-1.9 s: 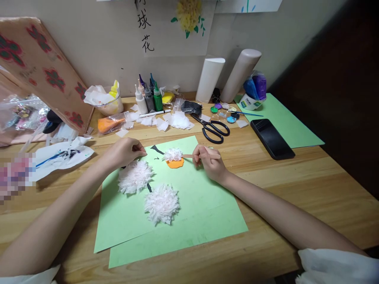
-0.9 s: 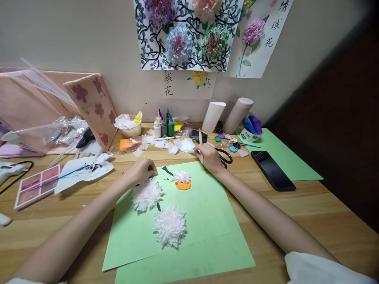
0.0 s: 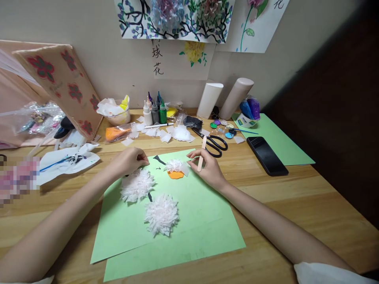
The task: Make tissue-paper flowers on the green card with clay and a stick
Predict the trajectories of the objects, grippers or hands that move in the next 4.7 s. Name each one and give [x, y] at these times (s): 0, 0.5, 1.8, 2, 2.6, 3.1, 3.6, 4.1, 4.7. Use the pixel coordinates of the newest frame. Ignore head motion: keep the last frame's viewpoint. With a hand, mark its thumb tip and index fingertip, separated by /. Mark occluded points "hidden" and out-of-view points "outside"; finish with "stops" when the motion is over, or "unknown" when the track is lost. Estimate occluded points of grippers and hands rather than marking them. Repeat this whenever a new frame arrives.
wooden craft stick: [202, 153] [210, 172] [204, 168] [204, 167] [206, 169] [204, 169] [203, 168] [205, 169] [197, 143]
right hand: [191, 162]/[192, 160] [216, 160]/[199, 175] [204, 159]/[196, 171] [203, 157]/[195, 170] [207, 159]/[197, 172] [205, 160]/[196, 173] [201, 157]/[195, 170] [208, 158]/[197, 172] [191, 143]/[188, 143]

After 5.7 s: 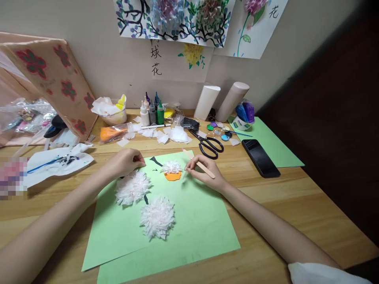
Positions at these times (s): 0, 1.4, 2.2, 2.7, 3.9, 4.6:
wooden craft stick: [200, 165] [200, 172] [204, 183] [200, 180] [206, 168] [206, 164]
left hand: [144, 164]/[141, 165] [145, 164]/[142, 165] [145, 164]/[142, 165] [145, 165]/[142, 165] [146, 164]/[143, 164] [158, 148]/[162, 141]
right hand: [190, 171]/[193, 170] [199, 163]/[196, 180] [201, 177]/[198, 190] [197, 174]/[195, 186] [209, 156]/[201, 175] [209, 151]/[200, 170]

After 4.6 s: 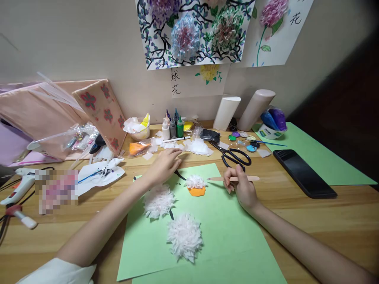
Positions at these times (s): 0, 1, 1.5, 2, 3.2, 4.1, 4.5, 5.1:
wooden craft stick: [234, 179] [235, 176] [236, 174] [238, 193] [230, 204] [236, 203] [228, 196] [231, 196]
white tissue square: hidden [202, 180] [205, 187] [207, 195] [206, 189] stops
white tissue square: hidden [214, 174] [222, 171] stops
left hand: [182, 161]/[184, 154] [197, 183]/[202, 176] [182, 168]/[184, 159] [203, 203]/[210, 197] [189, 181]/[190, 184] [171, 177]/[171, 179] stops
right hand: [236, 165]/[227, 185] [222, 174]/[227, 173] [229, 169]/[223, 168] [241, 191]/[230, 197] [227, 199]/[225, 209] [234, 192]/[231, 208] [225, 189]/[224, 204] [227, 186]/[226, 202]

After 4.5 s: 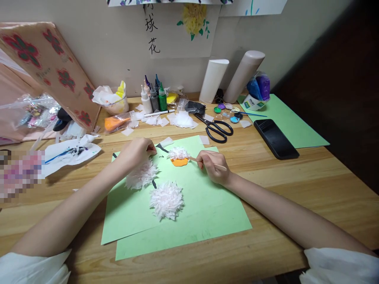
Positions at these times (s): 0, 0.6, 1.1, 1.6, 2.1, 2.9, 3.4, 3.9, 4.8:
wooden craft stick: [207, 163] [210, 162] [213, 164] [201, 155] [202, 162] [199, 156] [208, 171] [205, 161] [204, 170]
white tissue square: [166, 141] [166, 141] [166, 142] [183, 160] [187, 164] [183, 160] stops
left hand: [152, 152]/[153, 154] [153, 152]/[153, 154] [163, 146]/[163, 146] [182, 158]/[181, 162] [181, 162]/[183, 165] [177, 157]/[175, 160] [151, 148]/[144, 150] stops
right hand: [204, 155]/[203, 170] [206, 152]/[205, 168] [212, 154]/[209, 171] [191, 161]/[196, 158] [193, 163]/[196, 166] [190, 158]/[194, 156] [209, 165]/[208, 178] [202, 149]/[203, 168] [200, 163]/[200, 176]

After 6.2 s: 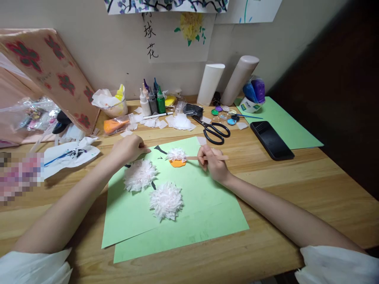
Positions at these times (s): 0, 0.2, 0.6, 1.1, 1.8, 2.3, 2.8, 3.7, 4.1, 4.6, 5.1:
wooden craft stick: [207, 158] [216, 142] [211, 144] [192, 163] [203, 162] [187, 166] [180, 166] [179, 163] [182, 161] [183, 161] [179, 161]
white tissue square: [202, 140] [202, 140] [200, 140] [175, 164] [176, 177] [166, 168] [165, 160] [162, 160] [163, 159] hidden hidden
left hand: [149, 150]/[142, 152] [149, 150]/[141, 152] [149, 150]/[142, 152] [173, 168]/[173, 165] [173, 175]/[172, 174] [161, 163]/[162, 165] [162, 156]/[164, 158] [153, 156]/[155, 158] stops
right hand: [206, 144]/[204, 163] [207, 140]/[206, 144] [202, 144]/[204, 144] [180, 167]/[186, 163] [196, 162]/[187, 163] [181, 166]/[176, 169] [174, 165]/[170, 166] [175, 165]/[168, 165] [177, 161]/[171, 164] [179, 162]/[172, 164] [176, 161]/[170, 164]

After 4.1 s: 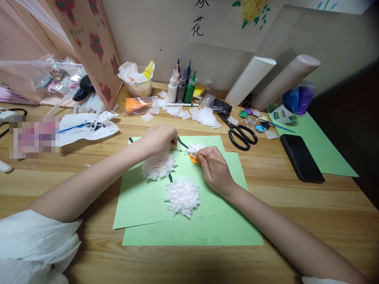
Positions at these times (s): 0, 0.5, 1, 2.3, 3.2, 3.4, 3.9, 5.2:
wooden craft stick: [207, 158] [209, 159] [205, 157] [207, 156] [219, 160] [223, 158] [239, 159] [221, 161]
white tissue square: [184, 114] [184, 114] [184, 114] [184, 114] [184, 114] [184, 114] [193, 160] [198, 153]
left hand: [172, 145]/[173, 148] [172, 145]/[173, 147] [172, 145]/[173, 148] [172, 145]/[173, 147] [157, 125]/[150, 128] [158, 124]/[156, 132] [193, 156]/[198, 159] [194, 153]/[200, 151]
right hand: [201, 157]/[195, 158] [204, 159]/[197, 159] [201, 157]/[194, 158] [203, 156]/[196, 158] [210, 158]/[202, 157] [213, 156]/[205, 156] [230, 155]/[220, 159] [213, 158]/[208, 162]

